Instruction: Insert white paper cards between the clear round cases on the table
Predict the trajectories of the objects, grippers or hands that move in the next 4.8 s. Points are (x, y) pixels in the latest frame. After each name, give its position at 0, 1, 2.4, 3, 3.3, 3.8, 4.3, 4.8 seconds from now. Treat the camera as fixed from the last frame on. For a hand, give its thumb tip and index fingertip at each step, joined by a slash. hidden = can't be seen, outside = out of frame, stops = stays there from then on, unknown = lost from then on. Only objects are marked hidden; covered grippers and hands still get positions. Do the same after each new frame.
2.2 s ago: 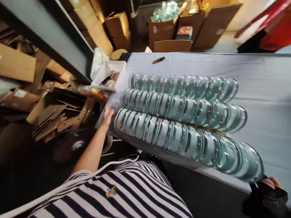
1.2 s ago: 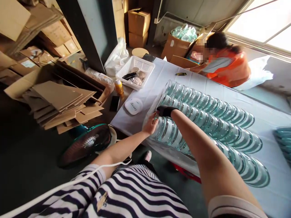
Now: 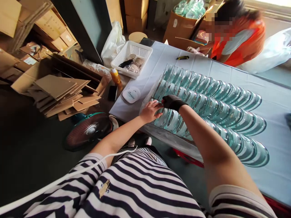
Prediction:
left hand: (161, 113)/(163, 107) (168, 120)/(172, 112) (168, 119)/(171, 111) (179, 125)/(184, 115) (180, 127)/(183, 115) (180, 127)/(183, 115) (180, 126)/(184, 116) (188, 132)/(193, 121)
right hand: (164, 105)/(163, 104) (175, 109)/(173, 108) (164, 135)/(164, 134) (183, 114)/(181, 110) (184, 115)/(182, 114) (187, 117)/(185, 118) (179, 138)/(175, 136) (195, 118)/(191, 117)

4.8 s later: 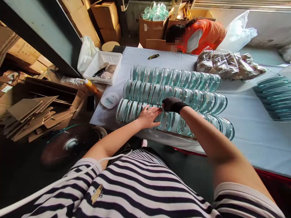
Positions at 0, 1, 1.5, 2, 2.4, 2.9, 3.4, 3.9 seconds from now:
left hand: (160, 123)/(162, 111) (170, 124)/(172, 112) (171, 124)/(174, 113) (181, 126)/(181, 114) (180, 124)/(181, 114) (192, 128)/(192, 117) (191, 128)/(192, 117) (202, 131)/(205, 120)
right hand: (165, 108)/(163, 108) (175, 109)/(174, 108) (173, 132)/(172, 130) unknown

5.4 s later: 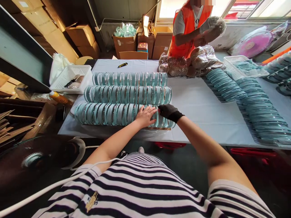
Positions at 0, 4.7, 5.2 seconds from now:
stack of white printed paper cards: hidden (34, 109) (124, 121)
right hand: (160, 112)/(159, 112) (54, 111)/(61, 109) (129, 121)/(133, 120)

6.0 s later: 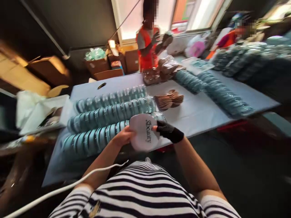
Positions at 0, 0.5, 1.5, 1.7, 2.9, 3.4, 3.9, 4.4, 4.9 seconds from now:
stack of white printed paper cards: (144, 132) (141, 140) (137, 130) (144, 111) (157, 109) (158, 110) (150, 114) (146, 111) (147, 111)
white printed paper card: hidden hidden (144, 126) (179, 126) hidden hidden hidden hidden hidden
left hand: (136, 136)/(138, 132) (137, 142)/(139, 139) (139, 130)/(138, 125) (141, 113)/(141, 111) (155, 111)/(153, 107) (159, 112)/(156, 109) (152, 115)/(150, 111) (144, 112)/(142, 109) (145, 113)/(143, 110)
right hand: (151, 132)/(149, 131) (150, 135)/(148, 135) (151, 131)/(151, 126) (181, 130)/(182, 132) (163, 127)/(162, 130) (162, 124)/(164, 131) unknown

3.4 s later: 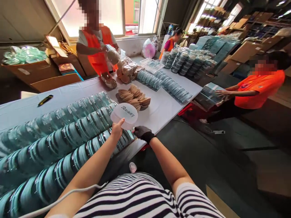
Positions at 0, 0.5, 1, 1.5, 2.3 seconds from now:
stack of white printed paper cards: (124, 116) (116, 123) (112, 119) (112, 119) (111, 129)
left hand: (126, 117)/(122, 114) (117, 123)/(115, 119) (109, 122)/(107, 118) (110, 122)/(108, 119) (113, 127)/(110, 122)

